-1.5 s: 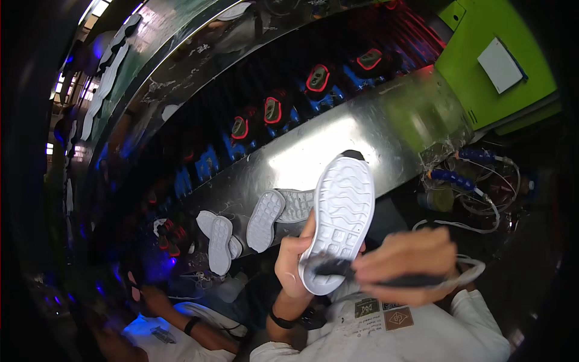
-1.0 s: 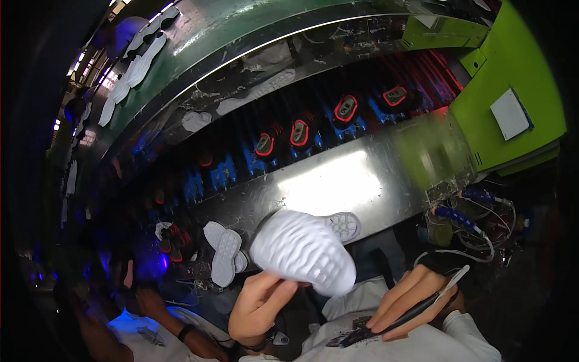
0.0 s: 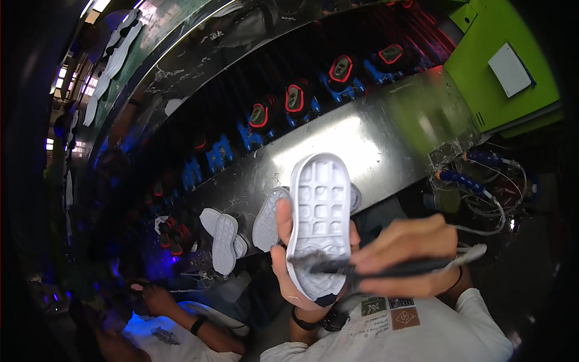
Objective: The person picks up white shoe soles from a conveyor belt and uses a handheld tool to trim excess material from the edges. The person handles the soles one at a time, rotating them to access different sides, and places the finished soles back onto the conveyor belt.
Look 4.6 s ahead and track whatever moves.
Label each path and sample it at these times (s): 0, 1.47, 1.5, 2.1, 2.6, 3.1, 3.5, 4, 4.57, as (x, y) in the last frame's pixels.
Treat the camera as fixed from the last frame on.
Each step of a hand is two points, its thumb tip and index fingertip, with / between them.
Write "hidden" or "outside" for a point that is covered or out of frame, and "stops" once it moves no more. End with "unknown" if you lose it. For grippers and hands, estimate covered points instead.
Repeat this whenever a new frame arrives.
black handheld brush tool with hose: (375, 268) (343, 323) (434, 315) (405, 221) (393, 247) (414, 241) (365, 251) (347, 306) (377, 311)
white shoe sole: (319, 228) (258, 174) (276, 135) hidden hidden hidden hidden hidden hidden
white shoe sole: (224, 244) (224, 244) (224, 244) (224, 244) (262, 308) (330, 301) (315, 256) (283, 241) (299, 235)
left hand: (261, 248)/(274, 195) (200, 203)/(225, 144) (195, 156)/(236, 83) (235, 257)/(204, 247) (261, 320)/(258, 303) (339, 319)/(347, 305) (302, 278)/(323, 253) (276, 259)/(324, 229) (286, 259)/(305, 236)
right hand: (364, 305)/(351, 289) (341, 281)/(335, 262) (373, 296)/(370, 278) (412, 226)/(407, 210) (399, 261)/(396, 234) (410, 255)/(411, 234) (356, 265)/(353, 244) (347, 304)/(340, 288) (376, 319)/(364, 315)

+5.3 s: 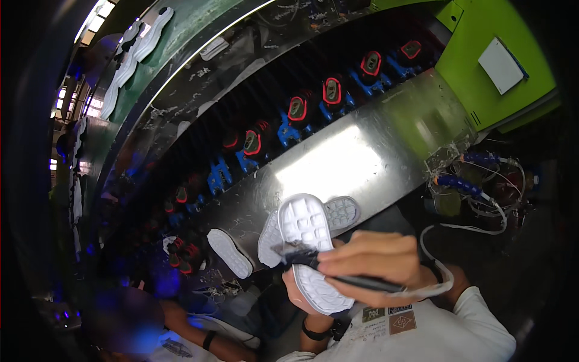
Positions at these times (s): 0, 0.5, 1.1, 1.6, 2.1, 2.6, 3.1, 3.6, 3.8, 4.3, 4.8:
black handheld brush tool with hose: (342, 271) (419, 304) (359, 358) (390, 192) (478, 252) (457, 259) (453, 234) (464, 213) (463, 212) (475, 218) (489, 210)
white shoe sole: (313, 253) (343, 252) (335, 269) (318, 216) hidden hidden outside hidden hidden hidden hidden
left hand: (279, 261)/(312, 230) (275, 255)/(335, 205) (253, 286)/(331, 219) (256, 224)/(295, 187) (385, 3)/outside outside outside outside outside outside outside
right hand: (339, 306)/(325, 290) (392, 307)/(386, 300) outside/(335, 354) (359, 221)/(360, 197) (471, 265)/(476, 247) (453, 265)/(455, 253) (441, 243)/(441, 231) (462, 217)/(460, 211) (463, 216)/(460, 210) (473, 227)/(470, 219) (486, 216)/(485, 208)

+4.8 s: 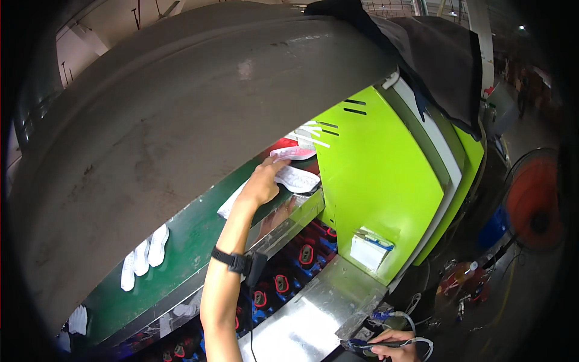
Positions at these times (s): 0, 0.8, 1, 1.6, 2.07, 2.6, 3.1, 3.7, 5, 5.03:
black handheld brush tool with hose: (378, 344) (378, 352) (375, 354) outside outside outside outside outside outside outside
white shoe sole: (296, 179) (290, 160) stops
white shoe sole: outside outside outside outside outside (192, 232) stops
white shoe sole: (158, 245) (158, 245) (158, 245) (158, 245) (158, 245) (158, 245) (121, 321) outside outside outside
left hand: (279, 182)/(282, 159) (165, 239)/(151, 229) (130, 277)/(113, 266) outside outside (149, 278)/(125, 269) (140, 331)/(117, 324) outside outside outside
right hand: (375, 349)/(374, 344) (376, 355)/(376, 350) (374, 356)/(373, 349) outside outside outside outside outside outside outside

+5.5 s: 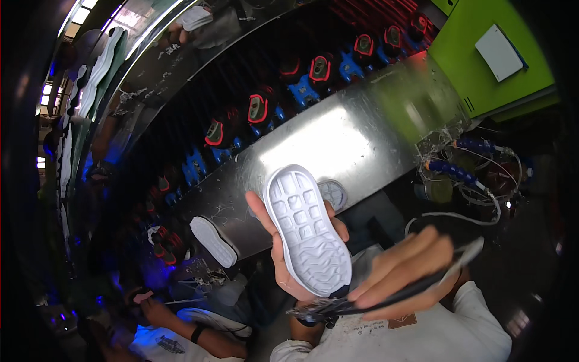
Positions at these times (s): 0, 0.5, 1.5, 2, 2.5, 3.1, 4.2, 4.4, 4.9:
black handheld brush tool with hose: (380, 300) (377, 343) (373, 225) (342, 290) (314, 321) (359, 327) (341, 347) outside outside
white shoe sole: (308, 231) (360, 282) hidden hidden hidden hidden hidden hidden hidden
white shoe sole: (107, 54) (107, 54) (120, 25) (283, 259) (264, 253) (226, 266) (288, 261) (290, 294) outside
left hand: (271, 236)/(272, 186) (290, 313)/(358, 191) (138, 30)/(118, 28) (281, 274)/(305, 252) (248, 281)/(291, 257) (213, 290)/(236, 256) (209, 247)/(256, 201) (204, 305)/(263, 260) (72, 26)/(89, 12)
right hand: (367, 305)/(356, 293) (374, 344)/(361, 341) (371, 245)/(367, 219) (336, 294)/(329, 279) (312, 320)/(299, 307) (362, 337)/(344, 335) (323, 345)/(302, 343) outside/(282, 360) outside

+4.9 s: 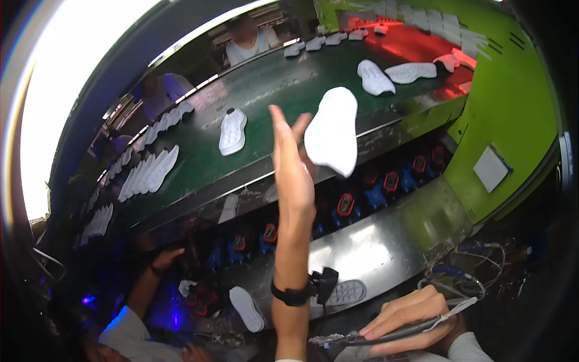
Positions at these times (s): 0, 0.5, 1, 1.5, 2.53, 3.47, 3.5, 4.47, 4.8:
black handheld brush tool with hose: (385, 336) (393, 298) (316, 339) (356, 343) (318, 340) outside outside (289, 357) outside
white shoe sole: (332, 131) (319, 96) stops
white shoe sole: (233, 131) (245, 237) (312, 334) (330, 304) (290, 320) (326, 323) (326, 325) (274, 309) (273, 239)
left hand: (288, 127)/(275, 110) (288, 257)/(270, 241) (294, 346)/(314, 332) (304, 317)/(340, 302) (263, 333)/(300, 310) (288, 318)/(322, 289) (292, 318)/(328, 290) (255, 309)/(277, 287) (240, 230)/(262, 187)
right hand: (381, 349)/(373, 337) (390, 311)/(388, 296) (317, 342)/(309, 332) (352, 350)/(351, 340) (309, 346)/(303, 333) outside outside (294, 345)/(287, 336) (339, 360)/(328, 347)

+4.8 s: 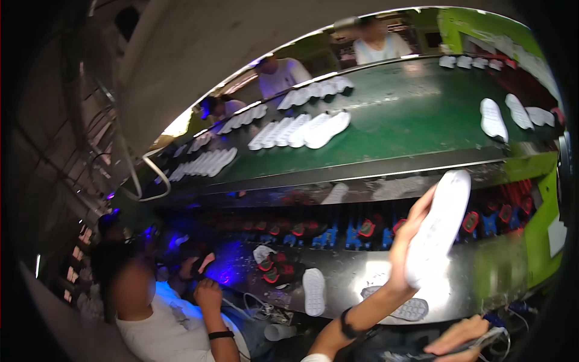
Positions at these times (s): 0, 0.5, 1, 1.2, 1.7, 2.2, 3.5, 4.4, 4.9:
black handheld brush tool with hose: (439, 357) (438, 304) (447, 302) (423, 315) (393, 340) (398, 351) outside (383, 358) outside
white shoe sole: (439, 228) hidden hidden hidden hidden hidden hidden hidden (434, 145)
white shoe sole: (327, 129) (317, 140) (378, 261) (362, 305) (356, 330) (413, 320) (376, 315) (360, 311) (359, 257)
left hand: (415, 213)/(430, 184) (328, 155)/(306, 150) (384, 295)/(384, 281) (365, 325)/(372, 319) (330, 344)/(355, 334) (381, 321)/(400, 325) (339, 308)/(370, 291) (327, 303)/(366, 280) (334, 248)/(363, 220)
right hand: (434, 354)/(436, 337) (444, 311)/(442, 301) (444, 314)/(452, 294) (418, 324)/(426, 306) (377, 349)/(379, 335) outside/(388, 354) outside/(371, 356) (367, 357)/(373, 344) outside/(362, 357)

